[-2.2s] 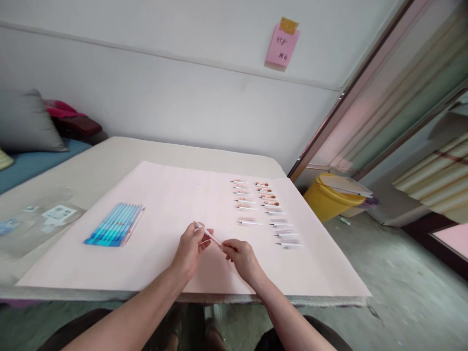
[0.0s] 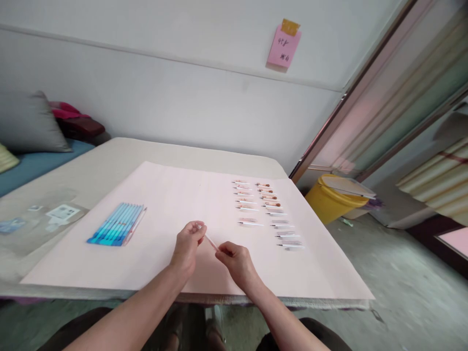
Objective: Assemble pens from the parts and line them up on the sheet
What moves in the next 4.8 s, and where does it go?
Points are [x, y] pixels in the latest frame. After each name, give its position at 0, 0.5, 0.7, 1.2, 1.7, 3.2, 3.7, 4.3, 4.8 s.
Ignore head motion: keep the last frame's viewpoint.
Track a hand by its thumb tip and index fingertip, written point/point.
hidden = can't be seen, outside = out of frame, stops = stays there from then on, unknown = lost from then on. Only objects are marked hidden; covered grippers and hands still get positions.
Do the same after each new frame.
pink and white pen: [211, 243] [211, 243] [211, 242] [210, 244] [216, 245] [214, 246] [210, 239] [175, 230] [136, 226]
left hand: [206, 226]/[204, 224] [205, 226]/[200, 221] [204, 225]/[200, 219] [204, 225]/[198, 221] [208, 224]/[204, 216] [209, 227]/[206, 220] [207, 225]/[203, 218] [180, 223]/[181, 213] [167, 220]/[169, 216]

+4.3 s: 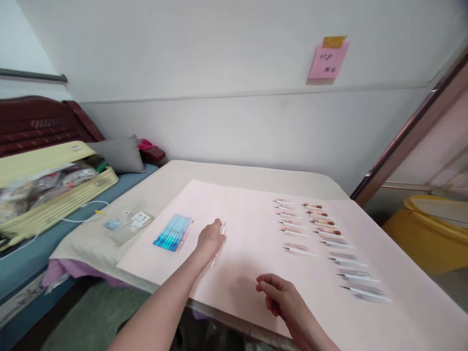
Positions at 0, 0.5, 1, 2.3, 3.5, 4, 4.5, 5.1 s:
pink and white pen: [219, 244] [186, 235] stops
white pen barrel with clip: [300, 247] [300, 247] [300, 247] [301, 258] [252, 258] [245, 253] [241, 249] [254, 260]
thin pen refill: [301, 253] [301, 253] [301, 253] [301, 253] [298, 262] [268, 265] [268, 268] [265, 270]
left hand: [224, 238]/[225, 228] [212, 233]/[214, 230] [239, 262]/[239, 253] [269, 277]/[269, 276] [256, 257]/[255, 258] [247, 250]/[247, 251] [244, 247]/[243, 249] [262, 260]/[259, 264]
right hand: [261, 282]/[258, 282] [265, 276]/[261, 279] [263, 274]/[261, 276] [311, 265]/[304, 262] [312, 264]/[305, 258] [279, 271]/[277, 272] [278, 274]/[276, 276] [271, 271]/[270, 277]

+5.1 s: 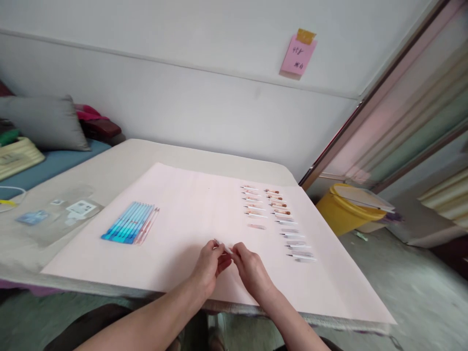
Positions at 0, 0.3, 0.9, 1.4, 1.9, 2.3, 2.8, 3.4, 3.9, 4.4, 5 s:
white pen barrel with clip: [219, 244] [218, 243] [217, 242] [216, 241] [213, 238] [209, 235] [202, 228] [206, 231] [209, 231] stops
thin pen refill: [229, 252] [229, 250] [228, 250] [226, 249] [225, 248] [222, 244] [217, 236] [219, 240] hidden hidden hidden
pink patterned pen grip: [256, 226] [256, 226] [256, 226] [256, 226] [256, 226] [252, 231] [232, 243] [231, 246] stops
left hand: [226, 242]/[223, 247] [227, 243]/[223, 245] [224, 241]/[220, 243] [223, 240]/[221, 244] [217, 236]/[214, 238] [213, 232]/[211, 235] [205, 227]/[201, 228] [210, 228]/[207, 230] [213, 228]/[211, 231] [214, 227]/[213, 230] [216, 228]/[215, 232]
right hand: [234, 252]/[233, 257] [234, 250]/[239, 258] [234, 255]/[237, 257] [232, 255]/[234, 257] [259, 236]/[257, 225] [261, 236]/[261, 237] [243, 248]/[239, 247] [238, 250]/[235, 249] [238, 251]/[234, 250] [237, 249]/[233, 254] [234, 255]/[231, 251]

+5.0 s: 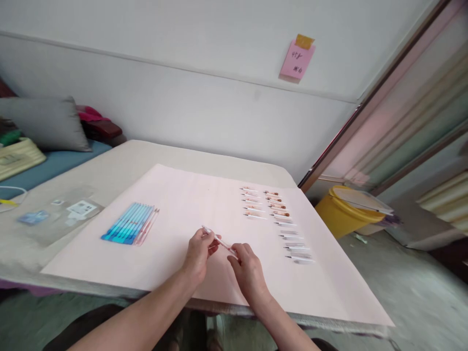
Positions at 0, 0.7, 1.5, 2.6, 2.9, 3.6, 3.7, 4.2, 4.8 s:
right hand: [233, 256]/[230, 252] [232, 251]/[226, 249] [228, 251]/[224, 255] [226, 252]/[228, 265] [226, 253]/[228, 265] [226, 252]/[227, 263] [226, 251]/[226, 262] [226, 251]/[223, 258] [226, 251]/[224, 258]

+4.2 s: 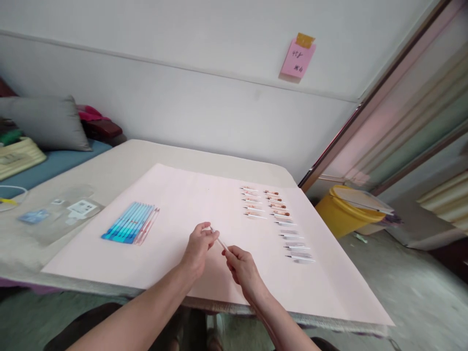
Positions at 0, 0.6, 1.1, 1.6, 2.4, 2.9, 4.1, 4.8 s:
white pen barrel with clip: [215, 236] [215, 236] [219, 233] [213, 229] [217, 230] [212, 226] [158, 217] [158, 217]
pink patterned pen grip: [226, 250] [225, 250] [230, 258] [225, 256] [219, 258] [210, 252] [146, 236] [146, 236]
left hand: [217, 231]/[212, 224] [218, 233]/[212, 224] [225, 240]/[224, 239] [219, 233]/[216, 234] [222, 235]/[222, 238] [212, 233]/[212, 232] [181, 232]/[187, 225] [165, 219]/[169, 217]
right hand: [226, 250]/[223, 257] [226, 251]/[224, 257] [228, 248]/[225, 254] [232, 244]/[223, 254] [222, 270]/[215, 259] [223, 266]/[218, 257] [223, 263]/[220, 261] [225, 259]/[221, 260]

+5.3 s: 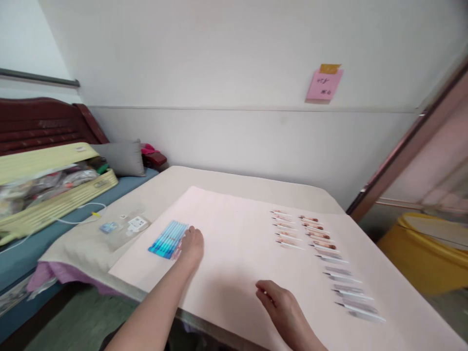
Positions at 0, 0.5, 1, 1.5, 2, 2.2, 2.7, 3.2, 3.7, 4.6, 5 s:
thin pen refill: [290, 245] [290, 245] [290, 245] [285, 247] [280, 257] [270, 265] [265, 276] [266, 269] [273, 270] [253, 274] [252, 273]
white pen barrel with clip: hidden [296, 241] hidden hidden hidden hidden [266, 282] [254, 270] [243, 262] [234, 253] [239, 253]
left hand: [194, 238]/[197, 236] [222, 252]/[225, 248] [236, 292]/[244, 285] [236, 289]/[243, 282] [236, 291]/[243, 284] [236, 290]/[243, 285] [234, 287]/[240, 278] [256, 271]/[255, 274] [245, 257]/[244, 262] [237, 248]/[235, 252] [244, 251]/[243, 258]
right hand: [260, 290]/[254, 289] [270, 283]/[262, 280] [289, 254]/[288, 242] [289, 251]/[288, 239] [284, 258]/[282, 263] [277, 270]/[274, 275] [274, 284]/[272, 288] [263, 280]/[265, 288] [287, 282]/[283, 282] [265, 285]/[263, 292] [264, 283]/[263, 292]

